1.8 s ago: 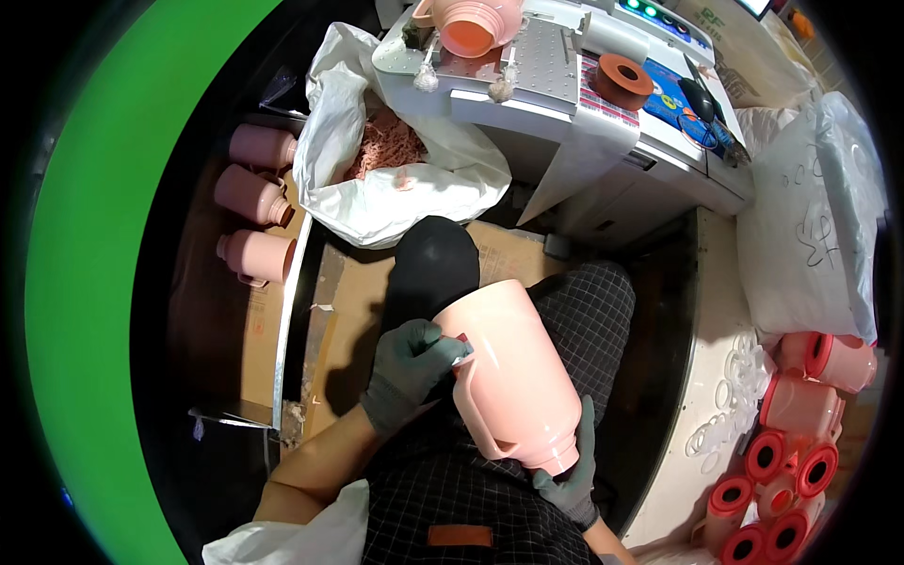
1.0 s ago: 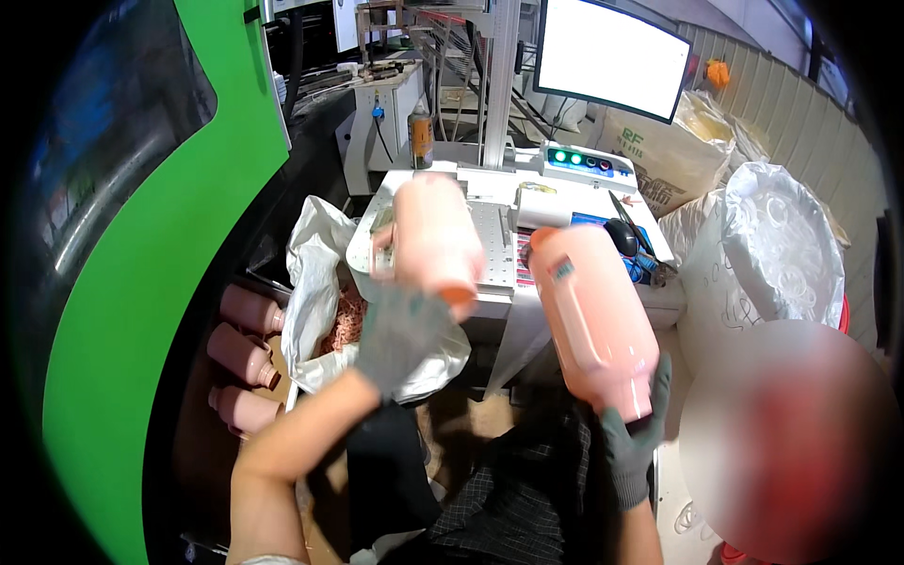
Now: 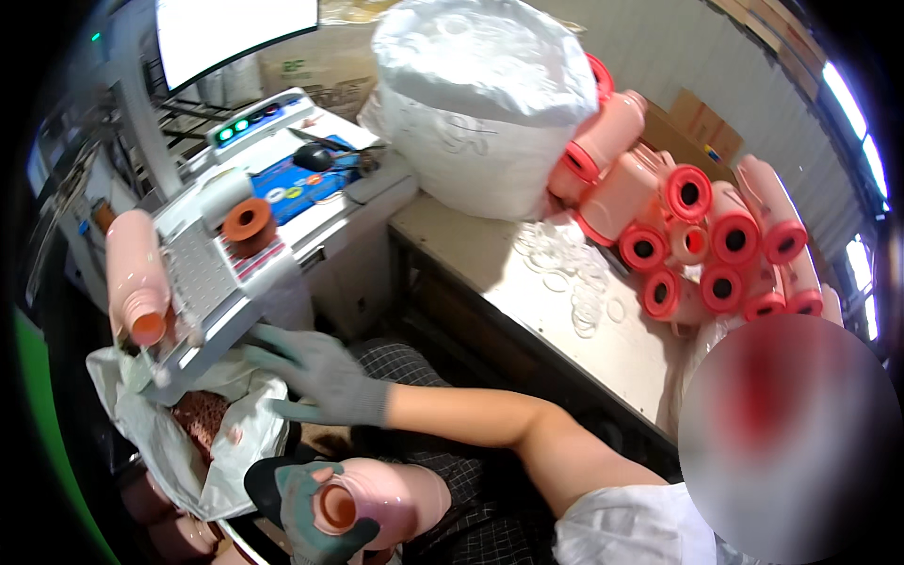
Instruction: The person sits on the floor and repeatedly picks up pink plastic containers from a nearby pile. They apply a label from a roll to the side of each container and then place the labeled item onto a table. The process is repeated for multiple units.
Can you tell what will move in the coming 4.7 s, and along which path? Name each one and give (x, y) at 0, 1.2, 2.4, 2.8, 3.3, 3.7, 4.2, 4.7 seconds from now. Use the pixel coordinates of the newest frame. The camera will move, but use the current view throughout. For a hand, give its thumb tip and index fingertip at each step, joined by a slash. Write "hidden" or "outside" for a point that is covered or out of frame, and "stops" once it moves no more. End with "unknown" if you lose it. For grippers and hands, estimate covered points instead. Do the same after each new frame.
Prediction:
pink plastic jug: (384, 504) hidden (401, 454) (398, 441) (467, 503) (435, 428) (669, 61) (628, 27)
red plastic base cap: hidden (654, 302) (472, 392) (488, 383) (598, 477) (505, 387) (720, 157) (576, 31)
left hand: (370, 526)/(321, 473) (337, 477)/(336, 446) (350, 494)/(345, 493) (329, 482)/(313, 458) (322, 502)/(316, 462) (309, 473)/(293, 430) (381, 455)/(349, 424) (414, 430)/(400, 408)
right hand: (276, 404)/(252, 347) (673, 331)/(705, 301) (479, 436)/(465, 384) (537, 390)/(475, 315) (472, 316)/(423, 335) (515, 409)/(517, 370) (736, 132)/(735, 133) (520, 193)/(557, 119)

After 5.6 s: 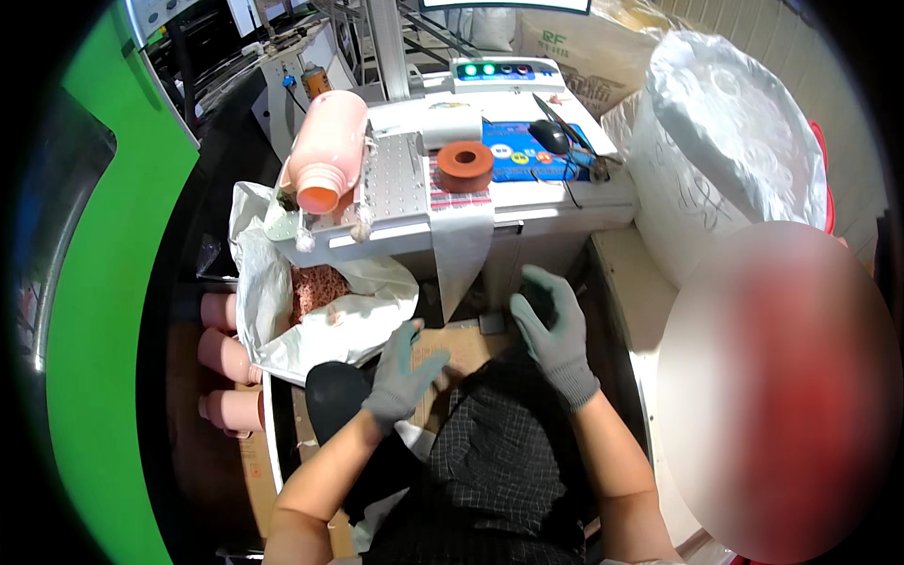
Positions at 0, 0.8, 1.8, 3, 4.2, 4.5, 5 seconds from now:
roll of labels with trailing strip: (463, 165) (445, 145) (455, 162) stops
left hand: (439, 355)/(417, 325) (481, 325)/(478, 331) (472, 331)/(457, 299) (450, 372)/(436, 340) (423, 370)/(411, 350) (416, 387)/(413, 371) (310, 376)/(285, 371)
right hand: (515, 305)/(531, 274) (433, 165)/(458, 138) unknown

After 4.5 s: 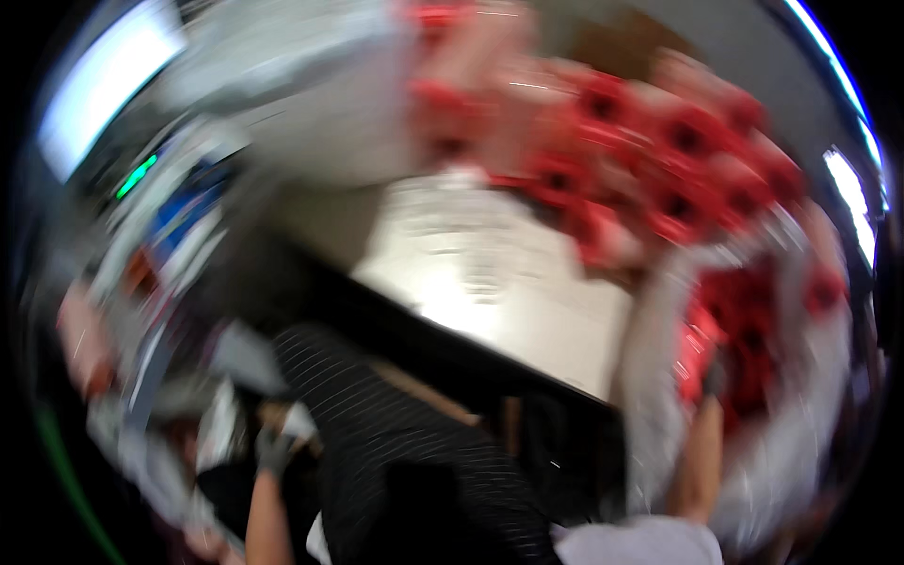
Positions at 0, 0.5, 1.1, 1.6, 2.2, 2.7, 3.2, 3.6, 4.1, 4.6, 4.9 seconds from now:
pink plastic jug: (207, 535) (207, 535) (204, 543) (225, 554) (290, 455) (287, 464) (281, 477) (295, 485) (291, 472) (294, 451) (273, 452)
translucent white ring: hidden hidden hidden hidden hidden hidden hidden hidden (409, 280) (273, 375) (259, 445)
left hand: (287, 432)/(279, 422) (220, 489)/(208, 500) (199, 514)/(215, 534) outside (333, 465)/(286, 432) (369, 455)/(324, 408) (339, 483)/(293, 439) (333, 508)/(283, 472) (318, 490)/(263, 452) (322, 468)/(253, 438) (303, 475)/(264, 451)
right hand: (728, 319)/(737, 318) (361, 319)/(348, 276) (302, 398)/(278, 373) (255, 490)/(228, 444) (337, 446)/(327, 431) (354, 471)/(359, 447) (307, 438)/(338, 456) (179, 423)/(169, 408) (390, 281)/(395, 265) (296, 396)/(293, 383) (295, 475)/(267, 456)

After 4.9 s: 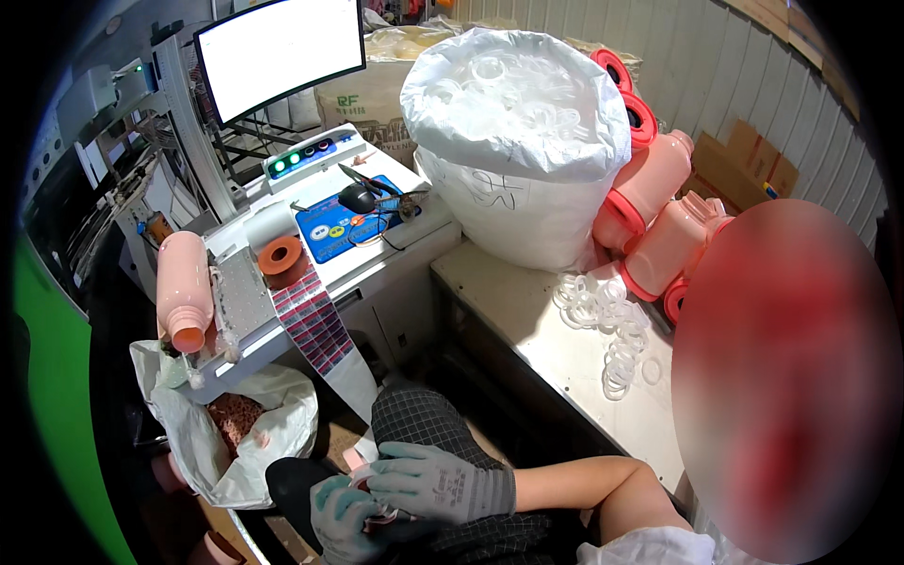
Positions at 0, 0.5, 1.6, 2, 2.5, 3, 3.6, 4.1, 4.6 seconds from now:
pink plastic jug: (374, 492) (371, 480) (424, 502) (386, 484) (390, 478) (394, 486) (381, 475) (385, 484) (392, 383)
small red barcode label: hidden hidden hidden hidden hidden hidden (291, 472) (326, 500) (340, 358)
left hand: (399, 519)/(371, 490) (372, 506)/(363, 495) (443, 495)/(427, 469) (284, 329)/(267, 310) (284, 318)/(271, 308) (291, 322)/(281, 320) (293, 484)/(292, 480) (318, 501)/(327, 512) (230, 408)/(211, 391)
right hand: (397, 517)/(375, 495) (396, 526)/(380, 502) (501, 507)/(500, 462) (432, 517)/(427, 446) (420, 508)/(418, 435) (444, 509)/(451, 456) (449, 521)/(448, 450) (456, 532)/(446, 462) (451, 431)/(464, 366)

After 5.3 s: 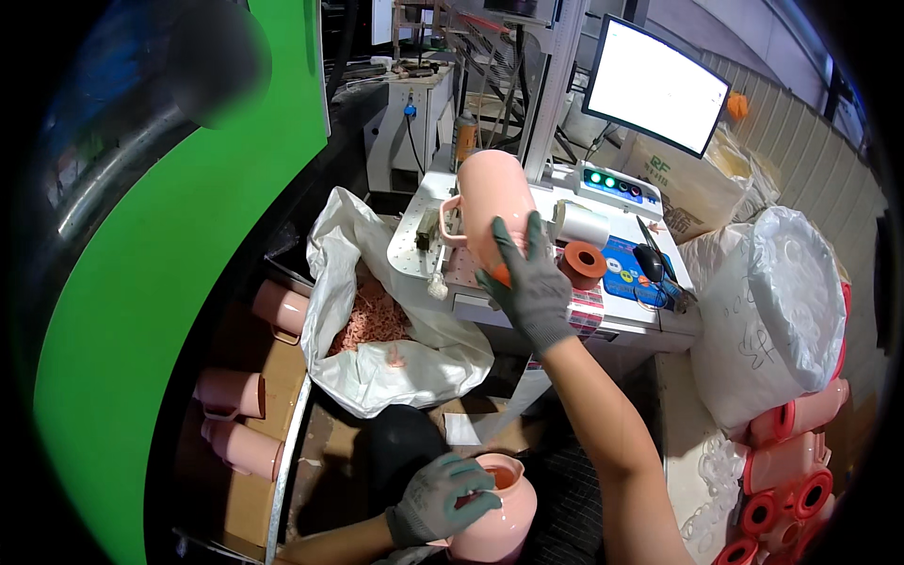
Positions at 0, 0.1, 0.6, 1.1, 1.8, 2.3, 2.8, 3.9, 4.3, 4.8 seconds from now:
pink plastic jug: (492, 511) (484, 507) (502, 519) (493, 501) (526, 454) (527, 478) (527, 483) (566, 479) (587, 486) hidden
pink plastic jug: (497, 212) (493, 205) (477, 206) (490, 208) stops
red plastic base cap: hidden hidden hidden hidden (732, 536) (634, 485) (641, 493) (635, 491) (643, 491) hidden
small red barcode label: hidden hidden hidden hidden (531, 456) (548, 466) (554, 489) (581, 503) (600, 507) hidden
left hand: (495, 509)/(488, 492) (487, 496)/(477, 483) (465, 513)/(485, 459) (464, 469)/(488, 418) (451, 420)/(452, 392) (460, 460)/(468, 453) (436, 446)/(443, 445) (503, 476)/(478, 423) (474, 447)/(476, 417) (533, 487)/(544, 446)
right hand: (494, 279)/(506, 223) (474, 268)/(480, 214) (442, 299)/(468, 249) unknown

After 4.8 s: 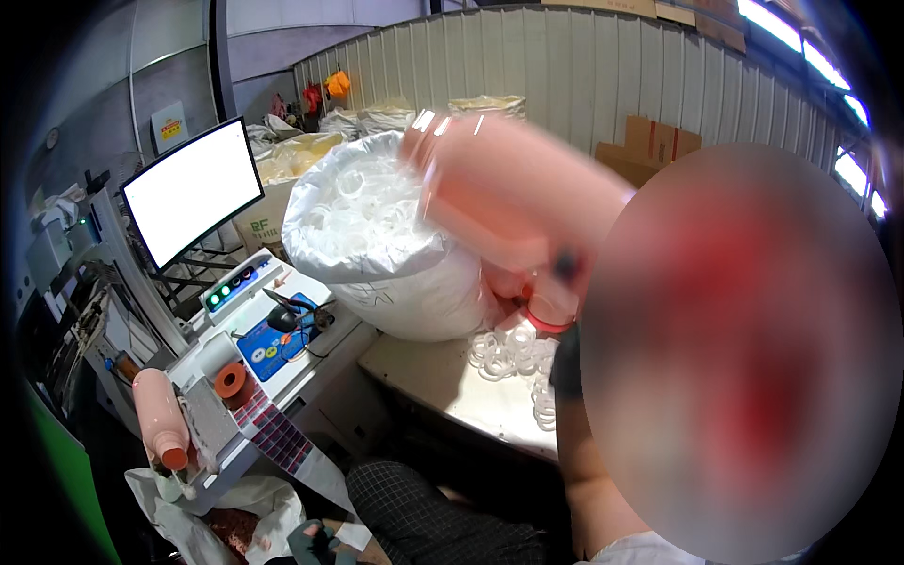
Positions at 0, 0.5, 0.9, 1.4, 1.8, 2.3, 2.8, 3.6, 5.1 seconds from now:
pink plastic jug: hidden hidden hidden outside outside outside outside outside (346, 551)
left hand: (339, 553)/(307, 528) outside/(294, 559) outside outside outside outside/(363, 540) (456, 556)/(414, 514) outside/(384, 560) outside
right hand: (585, 247)/(616, 224) (295, 519)/(268, 483) (373, 544)/(354, 521) (359, 560)/(346, 541) outside/(269, 551) (425, 559)/(407, 536) (447, 562)/(441, 548) (296, 520)/(277, 499) outside/(352, 563)

